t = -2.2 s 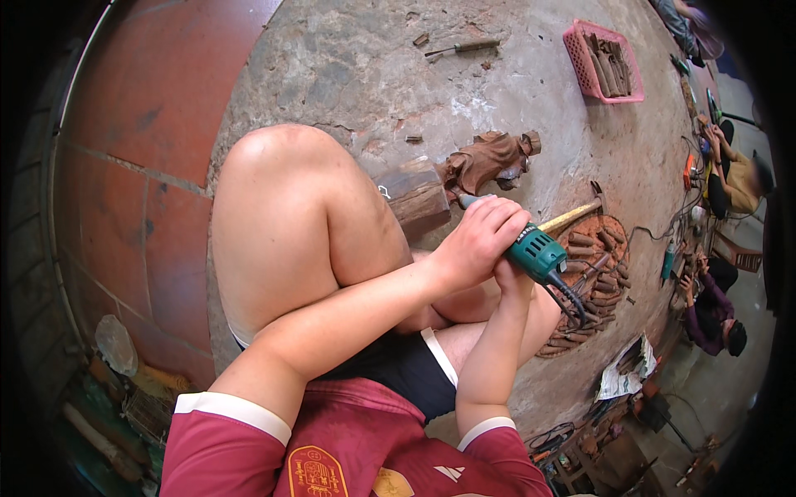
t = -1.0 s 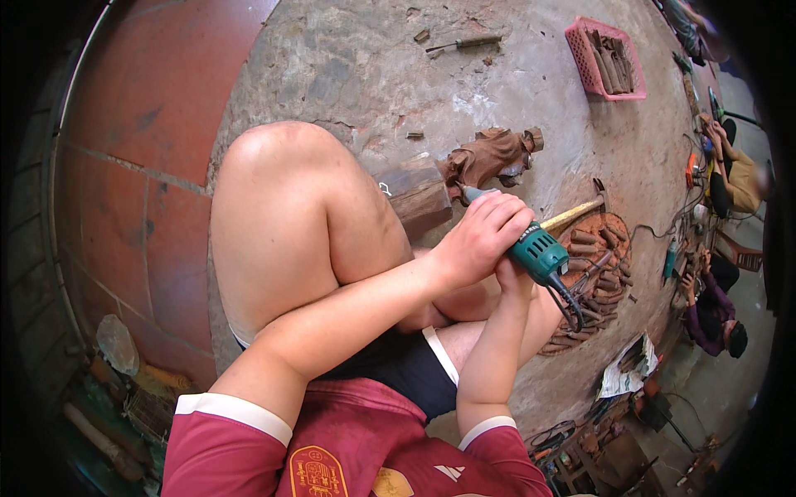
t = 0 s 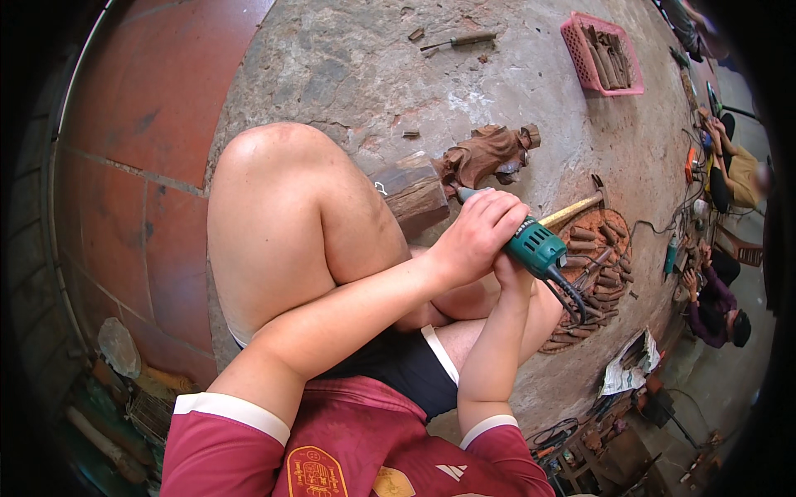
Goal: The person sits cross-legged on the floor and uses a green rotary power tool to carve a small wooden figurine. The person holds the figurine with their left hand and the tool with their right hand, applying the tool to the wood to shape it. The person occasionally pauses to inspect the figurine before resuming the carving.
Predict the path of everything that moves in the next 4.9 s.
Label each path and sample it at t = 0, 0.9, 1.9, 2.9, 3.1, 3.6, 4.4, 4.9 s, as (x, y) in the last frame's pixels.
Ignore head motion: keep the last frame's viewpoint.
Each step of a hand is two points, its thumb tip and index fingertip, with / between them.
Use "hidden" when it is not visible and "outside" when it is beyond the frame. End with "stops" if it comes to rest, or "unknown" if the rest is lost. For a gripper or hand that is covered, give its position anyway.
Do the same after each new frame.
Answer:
green rotary power tool: (522, 236) (521, 235) (522, 234) (520, 233) (521, 233) (521, 233) (562, 250) (588, 263)
right hand: (478, 248)/(510, 211) (479, 247)/(509, 210) (484, 248)/(512, 210) (481, 247)/(511, 207) (482, 248)/(511, 207) (482, 245)/(509, 208) (543, 245)/(559, 220) (592, 256)/(596, 245)

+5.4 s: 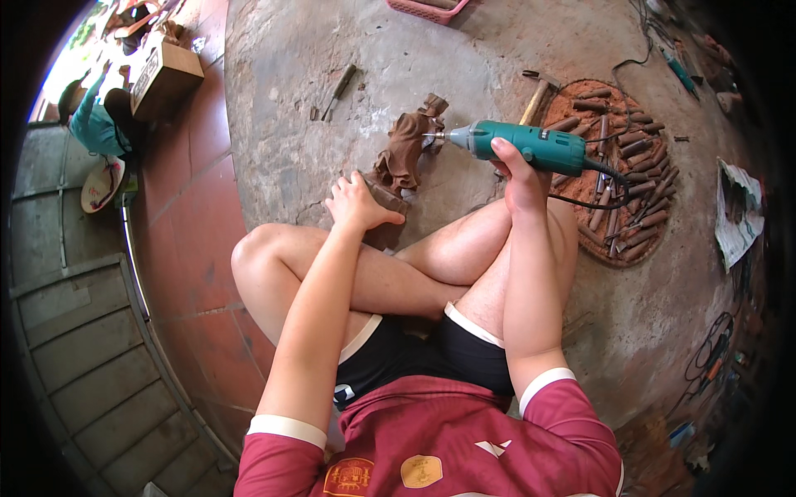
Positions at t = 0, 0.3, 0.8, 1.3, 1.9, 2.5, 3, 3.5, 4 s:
green rotary power tool: (517, 144) (522, 143) (517, 145) (513, 144) (494, 136) (442, 150) (420, 166) (490, 130) (476, 138)
carved wooden figurine on a block base: (398, 171) (393, 170) (362, 119) (377, 128) (371, 154) (392, 158) stops
left hand: (395, 219)/(350, 177) (386, 210)/(360, 173) (363, 176)/(334, 134) (384, 187)/(348, 137) (387, 192)/(343, 162) (406, 212)/(364, 174) (402, 207)/(364, 171) (397, 210)/(354, 170) (412, 201)/(362, 165)
right hand: (495, 140)/(512, 129) (503, 134)/(522, 126) (492, 139)/(510, 132) (481, 139)/(501, 135) (461, 136)/(484, 127) (445, 151)/(449, 123) (428, 163)/(419, 139) (459, 131)/(477, 115) (448, 139)/(464, 126)

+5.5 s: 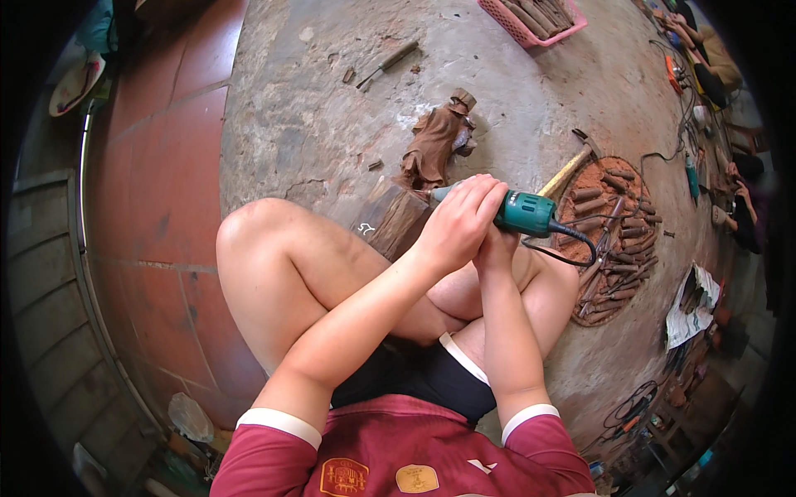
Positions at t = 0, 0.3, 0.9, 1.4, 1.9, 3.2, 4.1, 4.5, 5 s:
green rotary power tool: (507, 209) (502, 208) (501, 212) (487, 214) (475, 212) (504, 218) (502, 215) (502, 214) (482, 211)
left hand: (486, 214)/(502, 184) (484, 217)/(499, 184) (484, 213)/(494, 184) (479, 218)/(491, 188) (460, 220)/(479, 188) (488, 221)/(500, 189) (485, 219)/(500, 187) (485, 218)/(499, 186) (471, 219)/(487, 183)
right hand: (471, 206)/(491, 188) (464, 210)/(485, 188) (461, 216)/(482, 197) (450, 220)/(475, 197) (437, 211)/(455, 197) (463, 225)/(490, 199) (463, 221)/(488, 199) (463, 219)/(488, 197) (440, 222)/(469, 192)

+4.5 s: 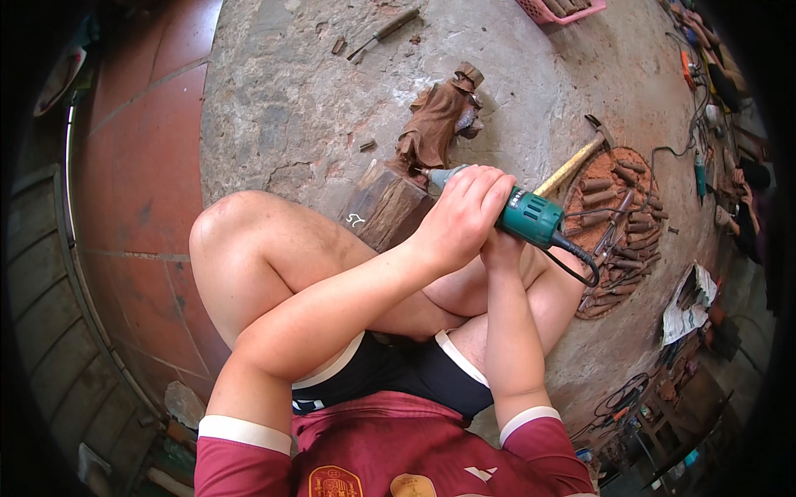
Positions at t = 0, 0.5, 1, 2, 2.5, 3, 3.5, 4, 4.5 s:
green rotary power tool: (510, 207) (487, 202) (481, 195) (497, 198) (503, 199) (501, 197) (500, 200) (499, 199) (493, 201)
left hand: (491, 212)/(510, 178) (475, 212)/(496, 174) (473, 214)/(493, 173) (488, 206)/(506, 173) (497, 207)/(510, 175) (494, 206)/(507, 173) (494, 213)/(506, 181) (491, 209)/(505, 176) (485, 212)/(502, 175)
right hand: (465, 209)/(493, 184) (439, 210)/(471, 177) (437, 197)/(460, 175) (458, 203)/(482, 180) (467, 202)/(489, 181) (464, 201)/(485, 179) (463, 204)/(483, 182) (459, 204)/(477, 181) (451, 209)/(471, 187)

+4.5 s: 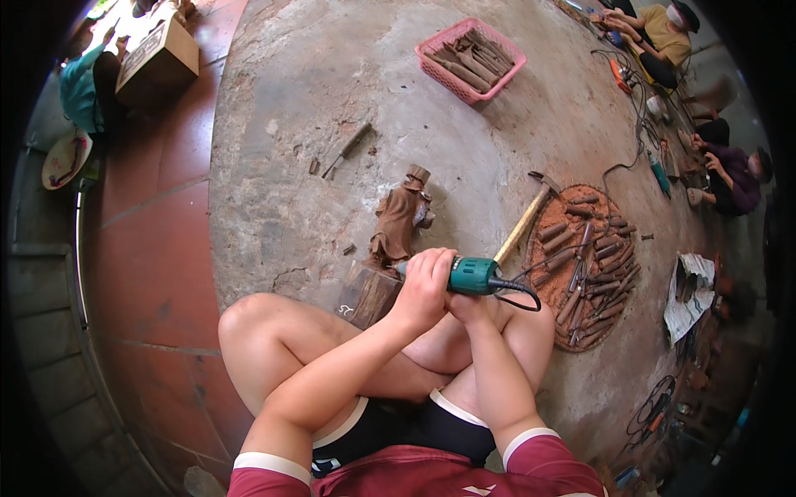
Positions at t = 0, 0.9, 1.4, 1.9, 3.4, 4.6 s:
green rotary power tool: (455, 273) (452, 273) (450, 272) (439, 270) (439, 268) (464, 267)
left hand: (450, 284)/(453, 251) (440, 284)/(449, 250) (438, 285)/(446, 248) (433, 283)/(439, 247) (433, 283)/(441, 249) (455, 278)/(458, 249)
right hand: (424, 288)/(438, 266) (421, 291)/(432, 269) (416, 285)/(427, 265) (406, 287)/(416, 260) (412, 282)/(421, 264) (436, 279)/(455, 254)

